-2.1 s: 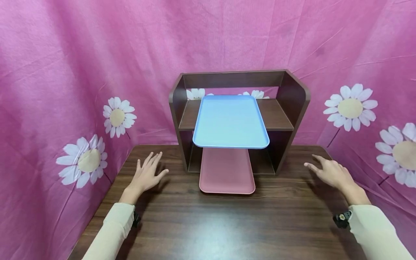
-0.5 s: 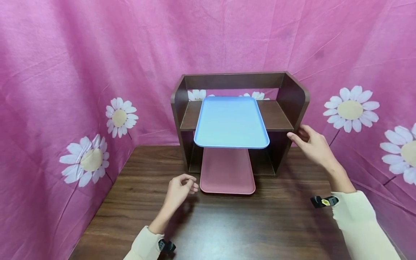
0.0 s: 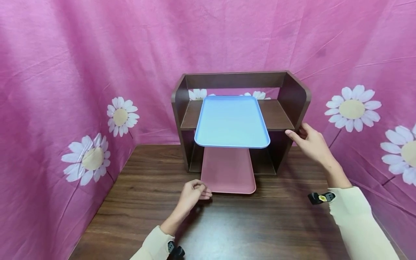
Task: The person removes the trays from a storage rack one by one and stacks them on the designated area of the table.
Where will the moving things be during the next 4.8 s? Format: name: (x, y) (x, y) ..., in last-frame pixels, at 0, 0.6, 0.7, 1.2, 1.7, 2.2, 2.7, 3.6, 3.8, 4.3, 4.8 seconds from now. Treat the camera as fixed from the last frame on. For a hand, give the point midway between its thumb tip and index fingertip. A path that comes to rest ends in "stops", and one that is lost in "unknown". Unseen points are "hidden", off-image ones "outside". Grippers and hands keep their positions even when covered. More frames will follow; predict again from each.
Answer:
left hand: (210, 188) (221, 197) (223, 198) (226, 200) (225, 194) (218, 188) (216, 186) (215, 186) (214, 185) (212, 181) (208, 178)

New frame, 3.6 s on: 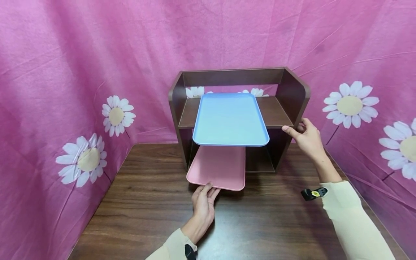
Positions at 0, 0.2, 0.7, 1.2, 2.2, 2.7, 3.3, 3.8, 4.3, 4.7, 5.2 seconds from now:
pink tray: (220, 161) (220, 161) (224, 162) (228, 162) (228, 164) (232, 168) (234, 174) (234, 178) (233, 184) (233, 190) (234, 196)
left hand: (214, 185) (213, 184) (211, 179) (207, 177) (199, 173) (196, 173) (194, 173) (192, 175) (191, 179) (193, 184) (195, 190)

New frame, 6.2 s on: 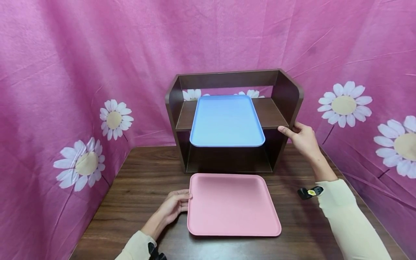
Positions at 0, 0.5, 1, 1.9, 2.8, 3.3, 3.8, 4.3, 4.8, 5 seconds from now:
left hand: (196, 197) (196, 199) (196, 202) (196, 200) (195, 179) (205, 170) (215, 158) (222, 147) (225, 140) (227, 140)

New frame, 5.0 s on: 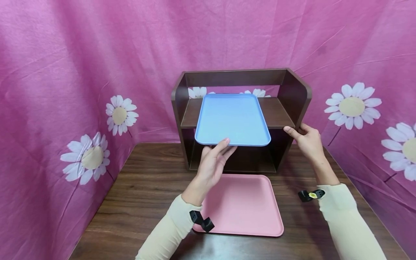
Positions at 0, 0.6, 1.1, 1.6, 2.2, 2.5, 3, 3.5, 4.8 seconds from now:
blue tray: (232, 118) (232, 118) (232, 118) (231, 119) (232, 120) (231, 118) (233, 123) (233, 122) (238, 132)
left hand: (232, 138) (230, 138) (230, 138) (226, 138) (223, 140) (220, 140) (215, 143) (205, 141) (193, 138)

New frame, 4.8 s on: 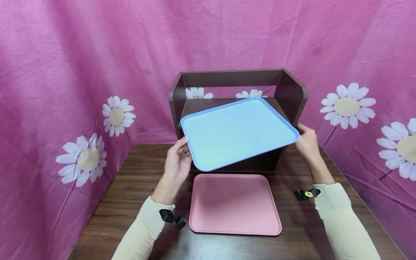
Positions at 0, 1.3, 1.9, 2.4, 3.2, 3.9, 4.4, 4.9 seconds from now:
blue tray: (236, 132) (237, 150) (236, 163) (236, 173) (236, 184) (234, 190) (234, 194) (235, 201)
left hand: (191, 138) (186, 151) (186, 160) (187, 168) (190, 178) (192, 185) (194, 189) (197, 193)

